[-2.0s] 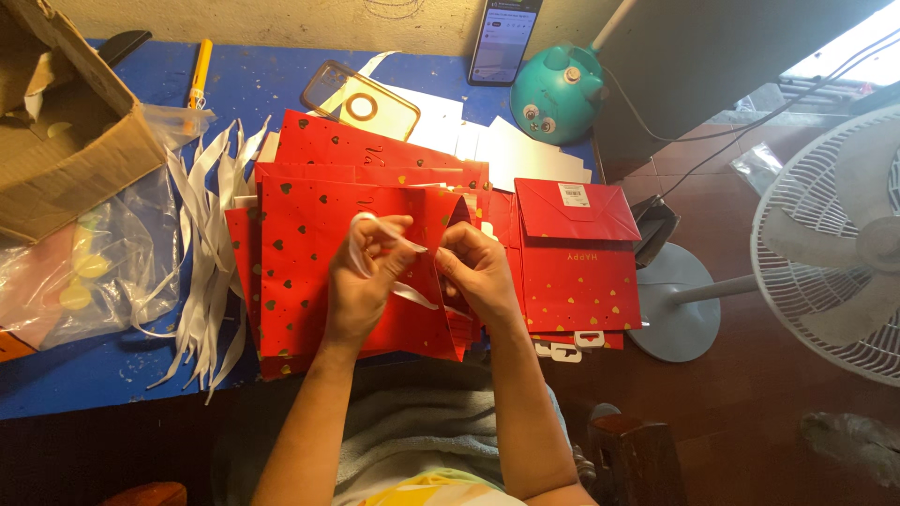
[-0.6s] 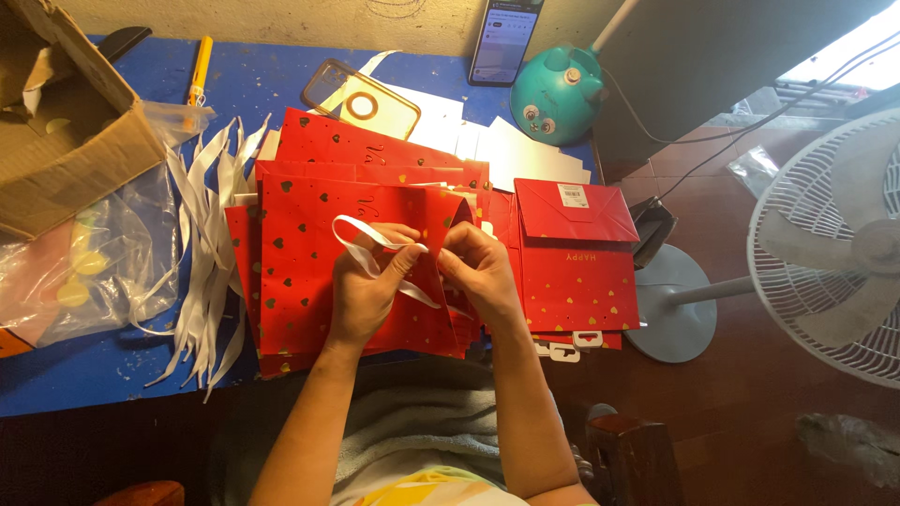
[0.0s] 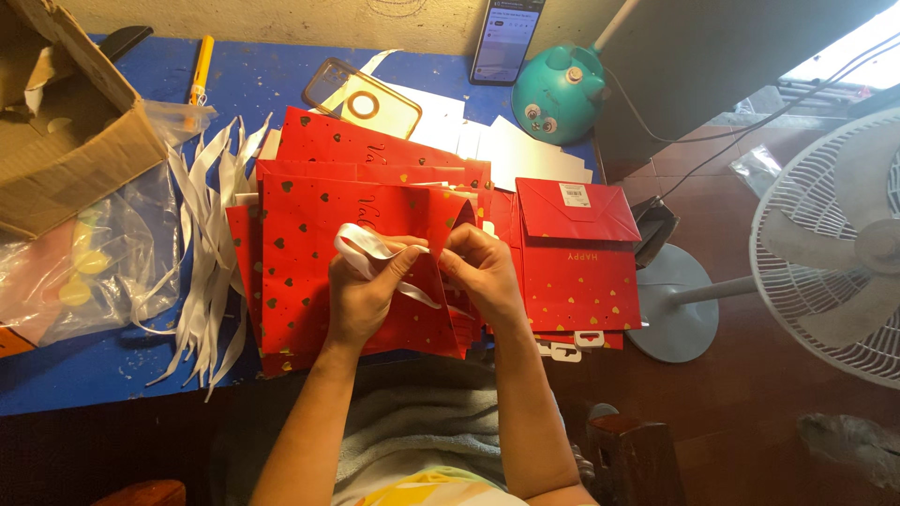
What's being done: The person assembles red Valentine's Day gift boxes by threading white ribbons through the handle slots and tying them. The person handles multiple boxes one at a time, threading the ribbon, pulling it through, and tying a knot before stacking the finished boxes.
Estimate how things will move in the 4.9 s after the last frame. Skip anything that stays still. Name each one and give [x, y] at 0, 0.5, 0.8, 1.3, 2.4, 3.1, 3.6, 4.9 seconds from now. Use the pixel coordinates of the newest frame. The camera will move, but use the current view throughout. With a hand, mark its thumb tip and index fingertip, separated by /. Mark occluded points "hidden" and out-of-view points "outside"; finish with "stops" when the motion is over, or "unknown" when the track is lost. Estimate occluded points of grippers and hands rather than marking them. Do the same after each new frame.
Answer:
red Valentine's gift bag with gold hearts: [360, 264] [360, 265] [360, 265] [362, 264] [347, 209] stops
white ribbon: [360, 249] [361, 249] [359, 249] [328, 247] [298, 219] [302, 228] [300, 231] [318, 246]
left hand: [414, 253]/[415, 251] [411, 250]/[411, 249] [409, 248]/[408, 248] [367, 228]/[367, 226] [403, 238]/[391, 239] [411, 253]/[394, 250] [420, 269]/[403, 252] [411, 276]/[406, 273]
right hand: [439, 253]/[443, 256] [445, 248]/[445, 249] [447, 250]/[444, 248] [454, 237]/[452, 238] [410, 241]/[404, 216] [415, 273]/[411, 250] [419, 268]/[421, 257] [427, 273]/[428, 260]

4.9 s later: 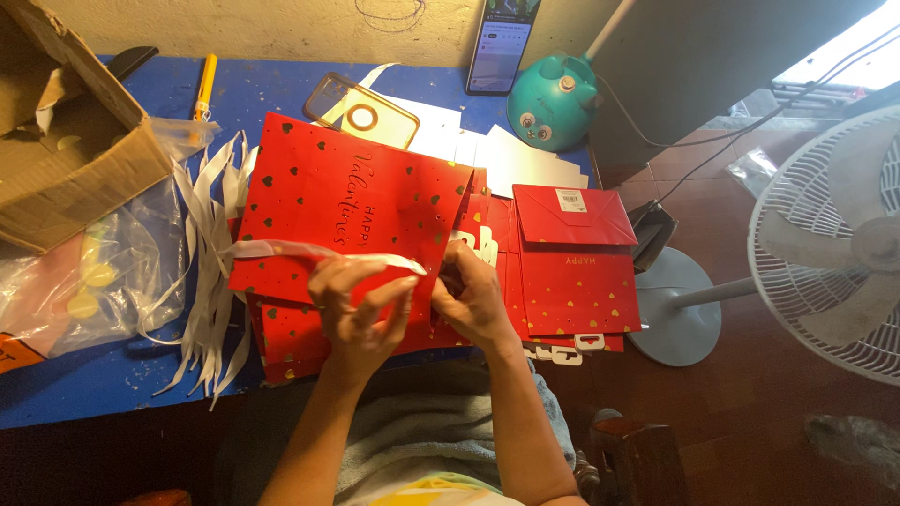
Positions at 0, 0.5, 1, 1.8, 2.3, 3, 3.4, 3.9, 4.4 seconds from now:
white ribbon: [321, 254] [311, 247] [326, 240] [322, 246] [323, 250] [323, 247] [330, 247] [430, 283] [434, 272]
left hand: [412, 282]/[408, 278] [427, 277]/[421, 261] [420, 282]/[406, 274] [410, 280]/[402, 276] [405, 280]/[401, 277] [408, 280]/[402, 276] [410, 279]/[404, 275] stops
right hand: [429, 279]/[429, 266] [450, 276]/[454, 268] [449, 271]/[452, 264] [428, 279]/[430, 274] [419, 285]/[420, 271] [420, 282]/[427, 270] [426, 277]/[432, 276] [422, 289]/[426, 276] [442, 269]/[444, 268]

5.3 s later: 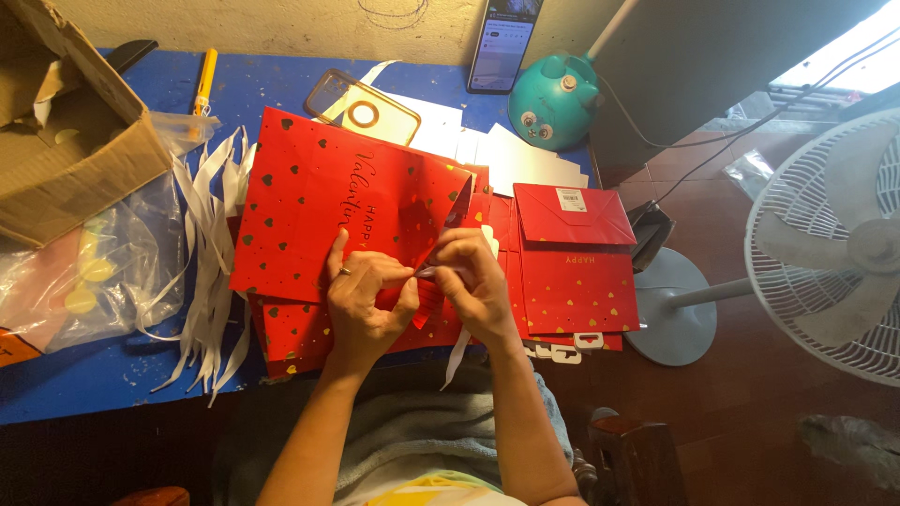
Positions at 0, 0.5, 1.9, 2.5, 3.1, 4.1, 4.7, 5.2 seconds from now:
white ribbon: [436, 271] [447, 278] [457, 282] [458, 293] [461, 296] [474, 305] [367, 293] hidden
left hand: [413, 278]/[407, 276] [413, 277]/[407, 275] [425, 279]/[417, 272] [413, 275]/[405, 267] [417, 271]/[413, 269] [421, 275]/[415, 263] [350, 331]/[402, 268] [222, 285]/[195, 258]
right hand: [436, 270]/[439, 260] [431, 278]/[437, 275] [439, 276]/[446, 272] [433, 275]/[431, 265] [441, 282]/[442, 279] [467, 284]/[472, 281] [352, 258]/[339, 253] [226, 109]/[222, 85]

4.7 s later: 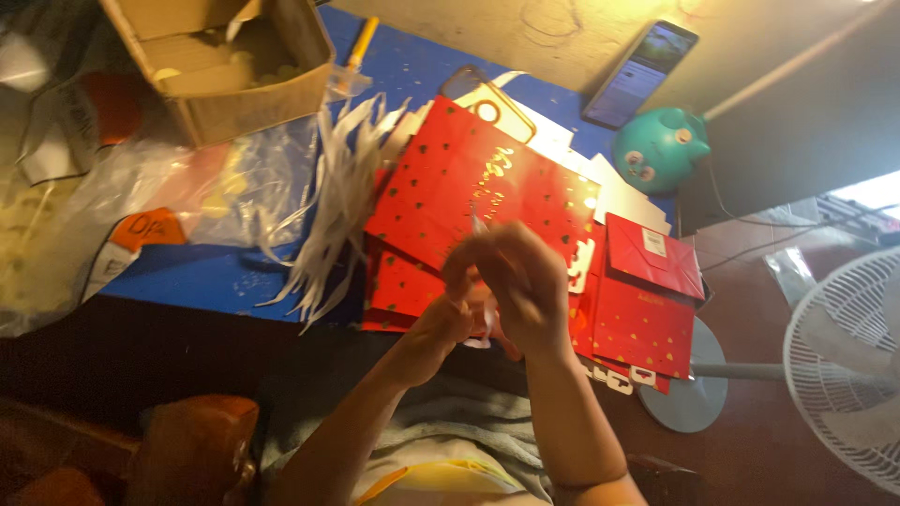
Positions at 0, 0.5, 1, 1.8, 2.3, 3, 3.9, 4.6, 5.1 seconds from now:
red Valentine's gift bag with gold hearts: [478, 204] [478, 204] [482, 212] [486, 181] [462, 219] [460, 221] [463, 219] [447, 248] [451, 231]
white ribbon: hidden hidden hidden [549, 252] [531, 254] [502, 258] [483, 262] [473, 262] [486, 241]
left hand: [458, 318]/[505, 275] [327, 242]/[313, 210] [491, 308]/[497, 238] [525, 257]/[544, 255] [529, 249]/[519, 237] [508, 242]/[500, 242] [482, 249]/[477, 251] [478, 242]/[471, 240] [481, 228]/[475, 230]
right hand: [486, 253]/[471, 246] [389, 88]/[383, 64] [525, 189]/[516, 171] [550, 261]/[537, 256] [529, 256]/[553, 226] [527, 256]/[541, 230] [501, 255]/[503, 256] [462, 258]/[479, 250] [542, 240]/[530, 240]

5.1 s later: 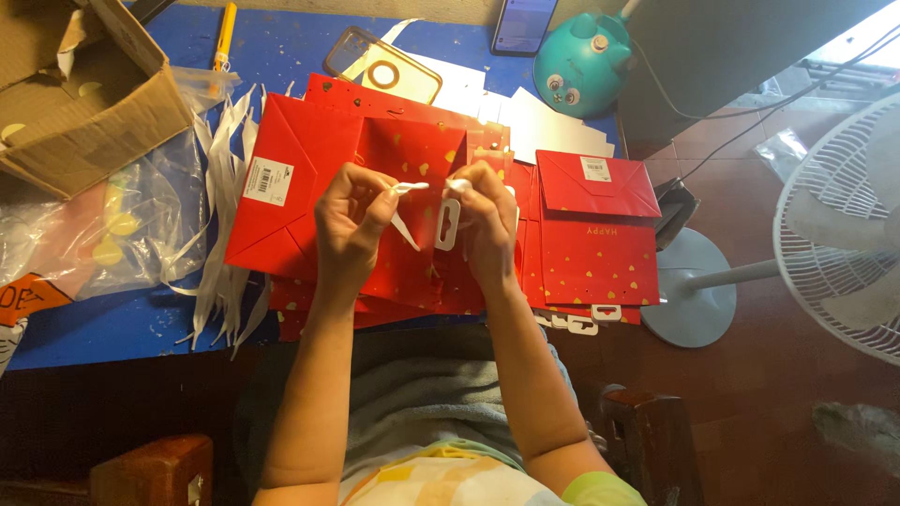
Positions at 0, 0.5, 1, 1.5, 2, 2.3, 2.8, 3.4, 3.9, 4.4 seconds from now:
white ribbon: [405, 204] [424, 204] [419, 218] [397, 222] [396, 219] [397, 222] [397, 222] [395, 202] [396, 203] [375, 214]
left hand: [392, 192]/[388, 195] [430, 205]/[424, 183] [420, 197]/[417, 193] [393, 189]/[391, 188] [438, 213]/[420, 185] [415, 199]/[408, 198] [428, 202]/[418, 192] [424, 200]/[413, 188] [402, 187]/[396, 183] [407, 192]/[402, 192]
right hand: [467, 188]/[456, 191] [458, 189]/[454, 170] [468, 190]/[469, 187] [453, 192]/[451, 183] [448, 195]/[447, 188] [449, 197]/[446, 190] [446, 199]/[444, 192] stops

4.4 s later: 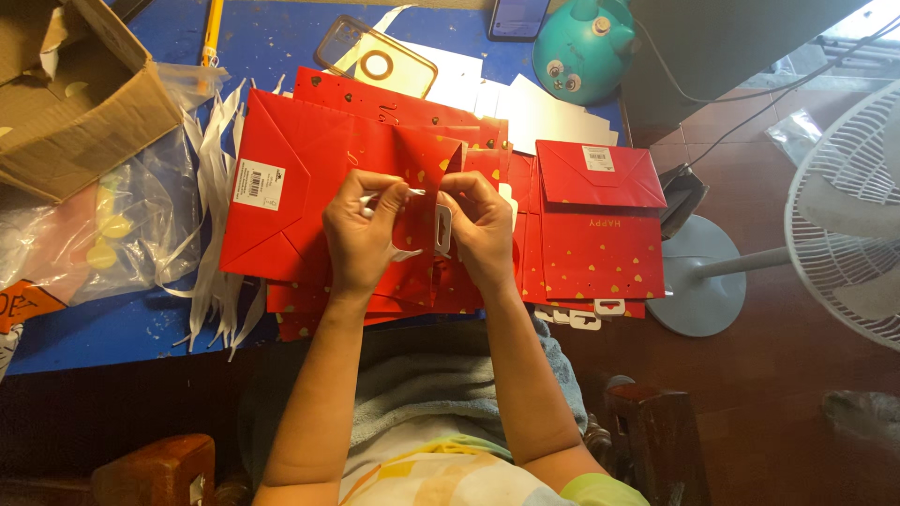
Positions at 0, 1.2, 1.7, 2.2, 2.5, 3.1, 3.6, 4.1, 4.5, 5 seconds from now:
red Valentine's gift bag with gold hearts: [345, 200] [345, 199] [345, 198] [344, 199] [345, 198] [344, 198] [338, 180] stops
white ribbon: [371, 208] [375, 212] [380, 214] [374, 213] [352, 231] [287, 222] [285, 212] [290, 215] [294, 217] [299, 224]
left hand: [403, 185]/[399, 185] [404, 187]/[399, 186] [422, 194]/[415, 189] [409, 190]/[402, 190] [362, 170]/[360, 168] [432, 257]/[423, 252] [428, 211]/[416, 209] [418, 216]/[402, 209] [419, 218]/[404, 221] [420, 219]/[408, 222]
right hand: [438, 194]/[437, 190] [435, 199]/[434, 192] [440, 199]/[438, 193] [432, 196]/[433, 190] [434, 192]/[436, 189] [447, 187]/[440, 179] [441, 235]/[442, 202] [425, 225]/[425, 201] [444, 214]/[445, 213] [429, 221]/[430, 203]

